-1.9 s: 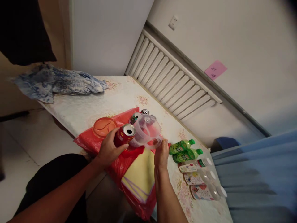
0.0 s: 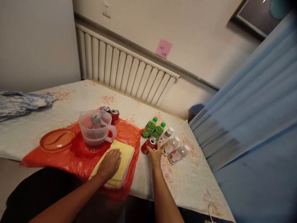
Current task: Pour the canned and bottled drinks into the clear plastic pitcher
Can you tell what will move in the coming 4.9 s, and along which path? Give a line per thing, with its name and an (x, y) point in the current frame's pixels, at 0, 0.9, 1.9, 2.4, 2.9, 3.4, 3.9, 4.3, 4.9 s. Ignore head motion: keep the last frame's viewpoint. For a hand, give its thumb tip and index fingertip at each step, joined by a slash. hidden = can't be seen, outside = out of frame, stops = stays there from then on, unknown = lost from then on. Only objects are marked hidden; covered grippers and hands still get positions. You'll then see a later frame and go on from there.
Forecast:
red can with yellow lettering: (149, 145) (147, 139) stops
right hand: (148, 145)/(154, 141) (144, 145)/(149, 141) (143, 143)/(148, 140) (143, 144)/(148, 140) (143, 144)/(147, 140) (143, 143)/(147, 140) (143, 143)/(148, 139) (143, 144)/(148, 139) (147, 142)/(151, 140)

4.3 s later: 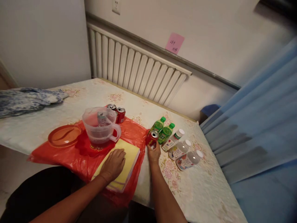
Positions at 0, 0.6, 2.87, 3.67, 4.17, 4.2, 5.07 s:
red can with yellow lettering: (152, 138) (151, 138) (141, 135) stops
red can with yellow lettering: hidden hidden hidden (129, 139) (120, 151) (120, 152) (122, 155)
left hand: (123, 158)/(126, 155) (124, 158)/(126, 156) (120, 162)/(125, 159) (125, 160)/(127, 144) (120, 164)/(127, 147) (120, 164)/(127, 147) (118, 167)/(125, 149)
right hand: (148, 144)/(155, 140) (154, 143)/(157, 141) (111, 120)/(114, 112) (133, 140)/(137, 130) (119, 151)/(122, 144) (120, 149)/(123, 144) (127, 141)/(128, 146)

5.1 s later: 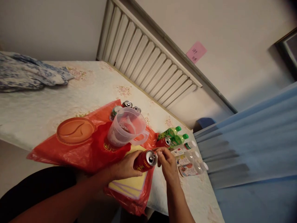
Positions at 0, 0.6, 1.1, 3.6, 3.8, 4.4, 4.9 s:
clear plastic pitcher: (126, 128) (125, 128) (125, 124) (153, 150) stops
red can with yellow lettering: (145, 161) (143, 168) (139, 166) (126, 137) stops
left hand: (141, 174)/(147, 154) (136, 185)/(144, 162) (132, 186)/(142, 159) (122, 146)/(127, 130) (122, 147)/(127, 131) unknown
right hand: (157, 150)/(155, 154) (146, 135)/(140, 140) (148, 122)/(148, 133) (169, 131)/(166, 130) (169, 130)/(166, 130) (166, 130)/(165, 130) (166, 129)/(165, 129)

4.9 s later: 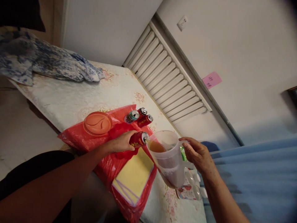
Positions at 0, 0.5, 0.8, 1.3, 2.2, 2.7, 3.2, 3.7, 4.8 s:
clear plastic pitcher: (167, 158) (168, 158) (168, 158) (168, 159) (168, 159) (168, 159) (168, 159) (165, 158) (145, 131)
red can with yellow lettering: (139, 139) (139, 139) (138, 140) (138, 139) (138, 140) (138, 140) (138, 140) (138, 140) (127, 120)
left hand: (134, 148)/(141, 135) (134, 148)/(140, 136) (134, 148)/(141, 136) (134, 148)/(141, 136) (135, 148)/(140, 138) (135, 148)/(140, 139) (134, 148)/(139, 140) (133, 148)/(139, 138) (129, 127)/(126, 115)
right hand: (182, 142)/(178, 142) (183, 142)/(179, 143) (183, 142)/(179, 143) (183, 142)/(180, 143) (183, 143)/(179, 143) (183, 143)/(179, 143) (182, 143)/(178, 143) (183, 147)/(179, 145) (170, 135)/(166, 141)

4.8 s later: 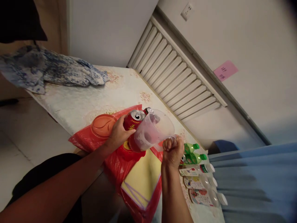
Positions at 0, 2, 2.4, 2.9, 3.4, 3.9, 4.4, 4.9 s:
red can with yellow lettering: (132, 121) (157, 185) (168, 193) (180, 183) (181, 169) (180, 169) (180, 166) (180, 164)
left hand: (134, 129)/(131, 116) (156, 197)/(155, 174) (157, 199)/(159, 176) (150, 168)/(150, 162) stops

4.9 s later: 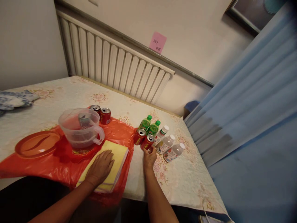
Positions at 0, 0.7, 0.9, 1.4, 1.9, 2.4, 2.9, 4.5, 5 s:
red can with yellow lettering: (148, 142) (148, 142) (148, 142) (148, 141) (148, 141) (148, 141) (147, 142) (139, 140) (139, 140)
red drink can: (105, 116) (105, 116) (105, 116) (105, 116) (105, 116) (105, 116) (105, 116) hidden (113, 140)
left hand: (113, 160)/(114, 156) (113, 160)/(114, 156) (113, 160)/(113, 155) (112, 160)/(113, 156) (112, 160)/(113, 155) (112, 160)/(113, 155) (112, 160)/(113, 156) (109, 162)/(114, 156) (112, 161)/(112, 144)

